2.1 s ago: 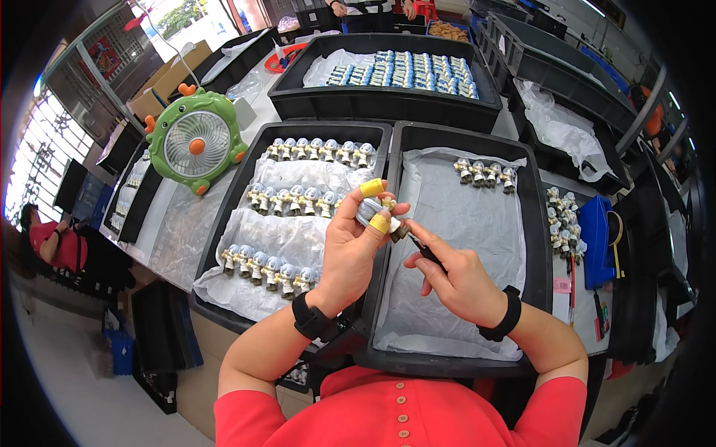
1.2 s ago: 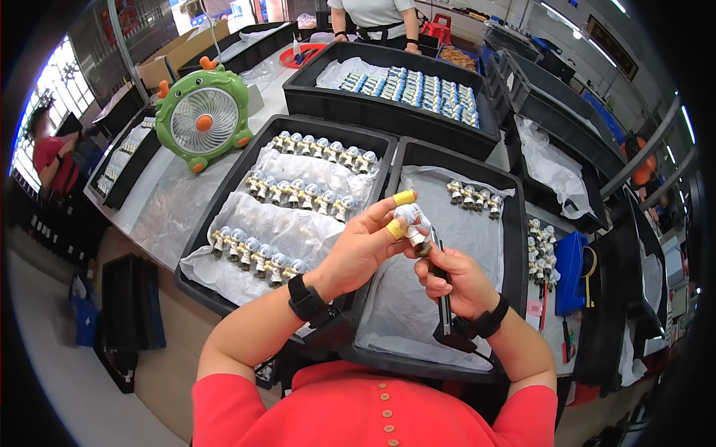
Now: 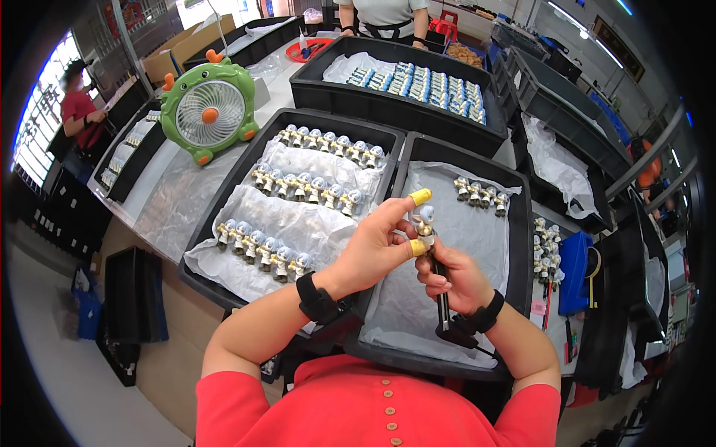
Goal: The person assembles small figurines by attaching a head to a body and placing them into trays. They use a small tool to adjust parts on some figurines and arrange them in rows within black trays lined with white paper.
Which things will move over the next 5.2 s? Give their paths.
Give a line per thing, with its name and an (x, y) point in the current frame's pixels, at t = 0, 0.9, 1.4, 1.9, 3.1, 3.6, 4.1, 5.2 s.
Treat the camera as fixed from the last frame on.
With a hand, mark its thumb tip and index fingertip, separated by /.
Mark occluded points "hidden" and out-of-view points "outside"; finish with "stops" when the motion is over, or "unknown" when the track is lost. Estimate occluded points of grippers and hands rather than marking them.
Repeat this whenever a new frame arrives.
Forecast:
small blue-haired figurine: (425, 227) hidden hidden (323, 277) stops
slim black hand tool: (441, 285) (453, 268) (453, 267) (452, 264) (453, 264) (453, 267) hidden (452, 266)
left hand: (424, 245)/(425, 196) (326, 255)/(331, 232) (323, 272)/(329, 256) (292, 305)/(298, 274) (278, 269)/(295, 247) (293, 264)/(312, 249) (302, 267)/(315, 255) (276, 298)/(288, 274)
right hand: (440, 235)/(420, 251) (452, 224)/(430, 241) stops

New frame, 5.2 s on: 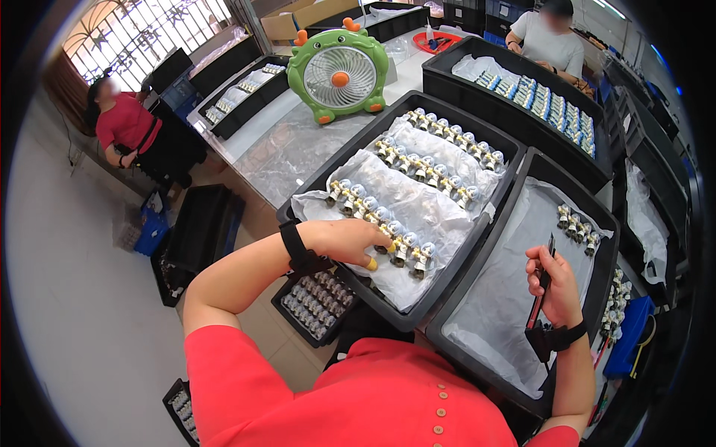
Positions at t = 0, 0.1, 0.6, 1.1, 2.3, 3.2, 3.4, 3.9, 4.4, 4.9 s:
slim black hand tool: (541, 285) (542, 286) (541, 284) (543, 286) hidden (593, 375) (585, 380) hidden hidden hidden
left hand: (369, 266)/(387, 248) (367, 267)/(387, 249) (365, 273)/(388, 251) (370, 267)/(375, 246) (374, 267)/(378, 258) (374, 272)/(377, 261) (360, 248)/(373, 230) (334, 245)/(336, 239) (334, 251)/(340, 238) (360, 261)/(366, 253)
right hand: (547, 246)/(531, 254) (547, 246)/(531, 254) (546, 246)/(532, 254) (549, 246)/(535, 254) (628, 355)/(616, 360) (606, 368)/(604, 369) (646, 351)/(646, 343) (587, 290)/(582, 285) (534, 285)/(527, 282) (495, 287)/(488, 284)

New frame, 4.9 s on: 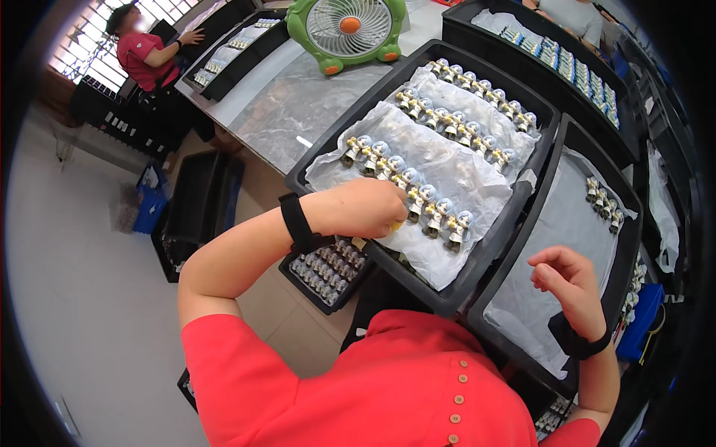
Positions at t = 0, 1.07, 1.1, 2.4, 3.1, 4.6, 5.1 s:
left hand: (387, 231)/(393, 222) (373, 217)/(381, 204) (372, 211)/(380, 201) (366, 149)/(364, 146) (358, 184)/(368, 164) (352, 205)/(373, 165) (349, 205)/(363, 183)
right hand: (541, 268)/(533, 263) (471, 221)/(476, 223) (473, 220)/(477, 223) (482, 228)/(484, 225) (463, 241)/(474, 225) (442, 264)/(439, 258) (440, 265)/(439, 246)

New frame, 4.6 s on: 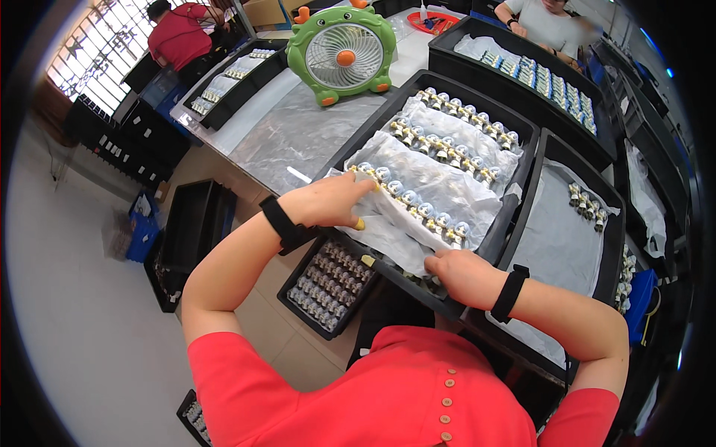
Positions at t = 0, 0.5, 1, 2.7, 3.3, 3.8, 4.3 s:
left hand: (356, 227)/(373, 189) (353, 227)/(365, 207) (349, 220)/(360, 219) unknown

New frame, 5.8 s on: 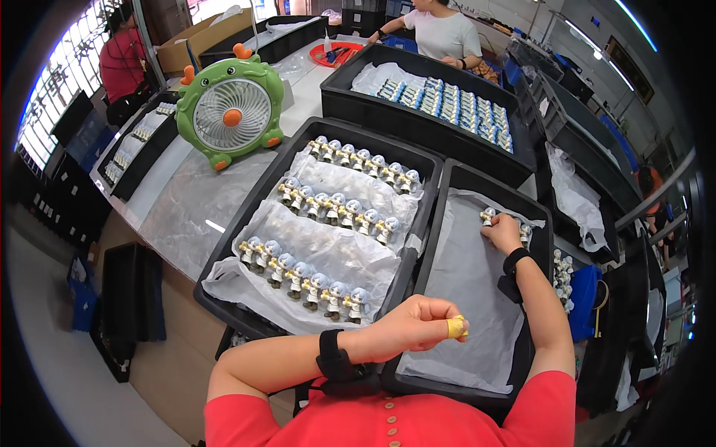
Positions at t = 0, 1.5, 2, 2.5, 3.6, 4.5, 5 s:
small blue-haired figurine: (489, 219) (456, 262) (456, 265) (450, 266) (457, 275) stops
left hand: (461, 324)/(458, 339) (455, 281)/(450, 239) (455, 277)/(451, 241) (447, 263)/(447, 246) (445, 260)/(461, 253) stops
right hand: (483, 231)/(492, 225) (455, 288)/(454, 271) (452, 291)/(462, 258) (452, 294)/(467, 262) (467, 281)/(471, 258) stops

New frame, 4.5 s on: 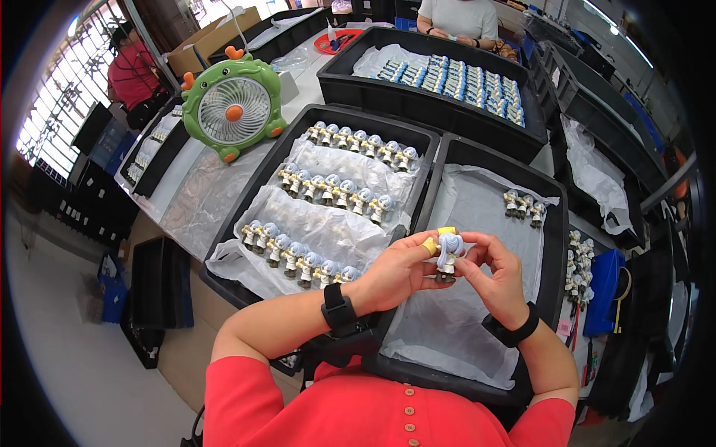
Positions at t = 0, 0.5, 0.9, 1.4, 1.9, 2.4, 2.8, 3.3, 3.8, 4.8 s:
right hand: (460, 263)/(463, 239) (460, 262)/(463, 237) (464, 260)/(463, 240) (465, 258)/(464, 241) (469, 255)/(466, 242) (466, 256)/(462, 241) (472, 252)/(463, 240) (477, 250)/(467, 240) stops

